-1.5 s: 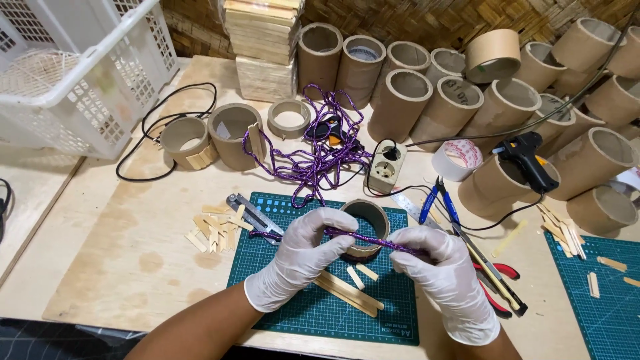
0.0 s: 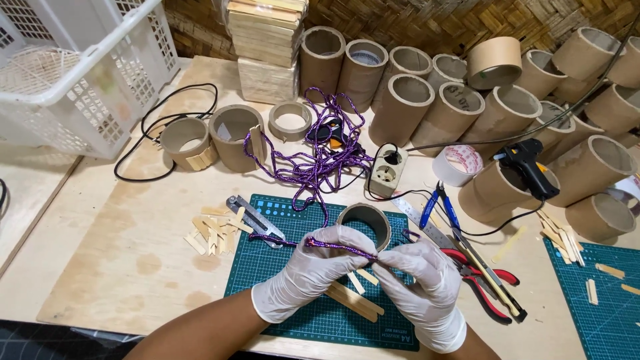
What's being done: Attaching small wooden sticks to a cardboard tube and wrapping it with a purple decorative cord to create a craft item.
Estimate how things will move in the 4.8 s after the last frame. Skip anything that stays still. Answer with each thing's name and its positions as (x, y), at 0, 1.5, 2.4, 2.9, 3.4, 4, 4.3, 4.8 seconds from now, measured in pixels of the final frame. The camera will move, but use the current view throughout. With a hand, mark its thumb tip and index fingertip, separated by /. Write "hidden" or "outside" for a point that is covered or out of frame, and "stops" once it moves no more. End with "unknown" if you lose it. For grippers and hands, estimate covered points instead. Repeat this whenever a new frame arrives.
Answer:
short piece of shiny purple cord: (360, 253) (347, 226) (320, 200) (313, 195) (398, 289) (389, 288) (378, 288) (373, 293)
left hand: (368, 259)/(371, 246) (345, 228)/(346, 211) (289, 190)/(300, 174) (262, 183)/(276, 168) (343, 253)/(370, 240) (382, 260)/(392, 250) (379, 263)/(386, 256) (384, 263)/(387, 262)
right hand: (373, 263)/(384, 250) (394, 246)/(392, 233) (413, 234)/(413, 220) (431, 219)/(429, 211) (454, 234)/(449, 226) (394, 251)/(392, 236) (390, 254)/(386, 231) (388, 250)/(386, 239)

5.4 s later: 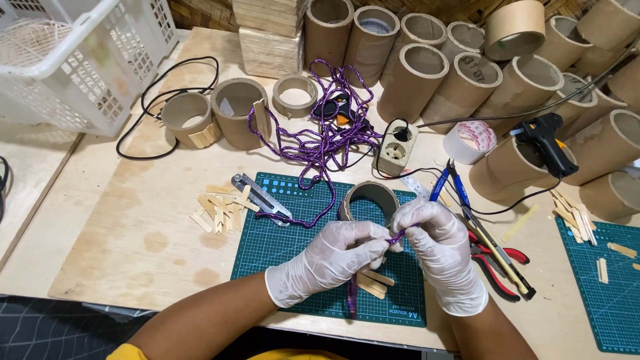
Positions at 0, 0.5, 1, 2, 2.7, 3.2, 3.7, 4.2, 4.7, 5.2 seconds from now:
short piece of shiny purple cord: (392, 241) (390, 237) (393, 241) (415, 225) (384, 234) (385, 212) (376, 254) (394, 246) (409, 244) (347, 235)
left hand: (388, 244)/(397, 238) (382, 242)/(390, 250) (390, 243)/(395, 251) (363, 211)/(372, 204) (378, 233)/(383, 227) (363, 200)/(362, 182) (394, 234)/(388, 210) (399, 256)/(399, 217) (403, 253)/(408, 243) (334, 206)/(339, 196)
right hand: (408, 225)/(404, 223) (392, 233)/(391, 228) (396, 232)/(401, 227) (526, 225)/(532, 221) (389, 236)/(387, 227) (402, 226)/(401, 215) (390, 260)/(379, 215) (404, 261)/(392, 213) (419, 236)/(419, 226) (564, 198)/(503, 176)

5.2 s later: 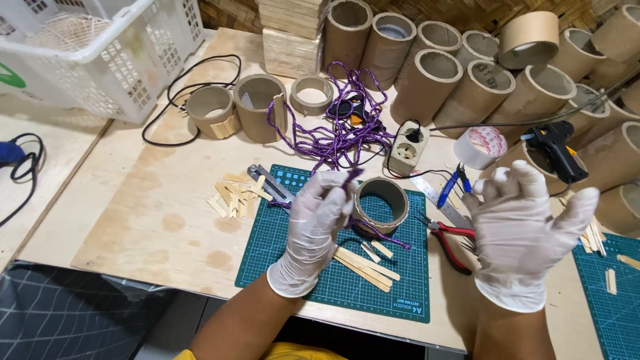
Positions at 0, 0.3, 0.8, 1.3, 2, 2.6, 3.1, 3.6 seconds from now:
short piece of shiny purple cord: (356, 220) (372, 233) (376, 238) (379, 231) (410, 220) (406, 219) (395, 218) (399, 224)
left hand: (346, 192)/(350, 183) (397, 232)/(404, 225) (405, 235)/(411, 225) (403, 231)/(410, 221) (394, 225)/(403, 211) (394, 222)/(399, 207) (395, 220)/(396, 206) (398, 226)/(402, 210)
right hand: (567, 192)/(509, 170) (414, 249)/(413, 204) (416, 242)/(420, 231) (416, 237)/(419, 211) (495, 208)/(494, 198) (470, 220)/(469, 206) (409, 232)/(416, 211) (413, 232)/(418, 220)

